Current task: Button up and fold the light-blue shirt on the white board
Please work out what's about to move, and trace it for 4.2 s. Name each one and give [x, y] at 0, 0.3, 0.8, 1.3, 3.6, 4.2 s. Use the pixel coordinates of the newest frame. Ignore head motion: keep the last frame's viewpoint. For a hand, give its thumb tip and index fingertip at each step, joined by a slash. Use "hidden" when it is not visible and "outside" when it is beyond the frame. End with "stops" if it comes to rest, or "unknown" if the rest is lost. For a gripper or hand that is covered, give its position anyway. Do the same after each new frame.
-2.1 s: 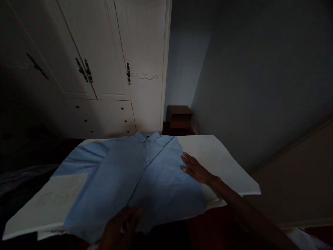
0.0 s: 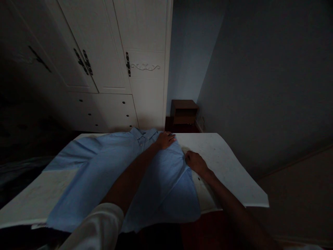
light-blue button-up shirt: [127, 177] [127, 177] [127, 178] [130, 179] [141, 178] [132, 185]
left hand: [175, 140]/[175, 136] [175, 138]/[176, 136] [175, 140]/[175, 136] [168, 139]/[168, 132] outside/[89, 242] [41, 166]/[51, 160]
right hand: [187, 157]/[185, 159] [192, 168]/[183, 162] [191, 176]/[183, 170] [186, 183]/[173, 172] [162, 140]/[169, 135] [162, 142]/[168, 136]

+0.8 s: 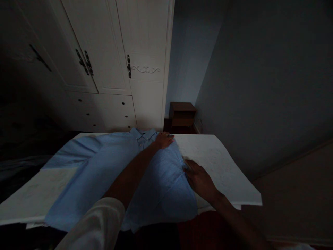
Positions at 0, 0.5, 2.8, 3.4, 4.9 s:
light-blue button-up shirt: [126, 177] [129, 178] [140, 178] [130, 184] [125, 186]
left hand: [174, 141]/[174, 137] [167, 139]/[167, 133] outside/[86, 241] [41, 163]/[51, 158] [65, 167]/[69, 169]
right hand: [189, 175]/[181, 170] [184, 182]/[171, 171] [161, 141]/[168, 136] [161, 142]/[166, 136] [101, 143]/[96, 139]

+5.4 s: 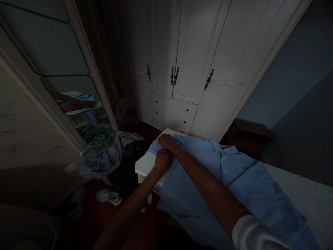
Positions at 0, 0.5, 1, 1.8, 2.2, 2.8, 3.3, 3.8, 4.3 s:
light-blue button-up shirt: [214, 191] [216, 192] [220, 195] [219, 195] [217, 193] [219, 197] [228, 201] [236, 206] [231, 199]
left hand: [169, 155]/[170, 154] [167, 153]/[171, 151] [153, 143]/[161, 147] [156, 137]/[155, 136] [155, 138]/[150, 143] [144, 88]/[146, 89] [211, 45]/[214, 47] [299, 116]/[287, 122] outside
right hand: [159, 143]/[159, 141] [163, 137]/[163, 138] [179, 141]/[178, 141] [186, 158]/[183, 151] [182, 159]/[180, 156] [183, 161]/[179, 155] [184, 155]/[183, 149] [198, 152]/[195, 155] unknown

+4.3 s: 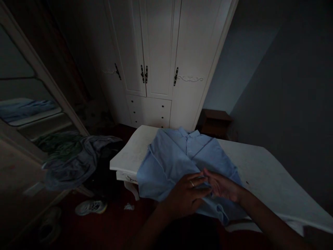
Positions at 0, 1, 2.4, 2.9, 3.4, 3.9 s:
left hand: [204, 199]/[211, 191] [152, 152]/[149, 147] [148, 151]/[150, 146] [146, 151]/[150, 146] [151, 158]/[158, 153] [150, 150]/[154, 147]

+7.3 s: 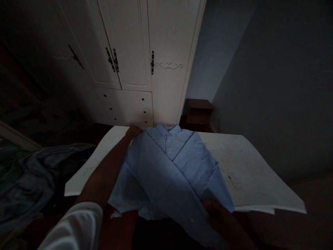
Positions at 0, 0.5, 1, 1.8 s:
light-blue button-up shirt: [168, 170] [168, 173] [167, 177] [167, 177]
right hand: [205, 214]/[203, 211] [208, 204]/[206, 198] [149, 144]/[145, 139] [140, 136]/[140, 131]

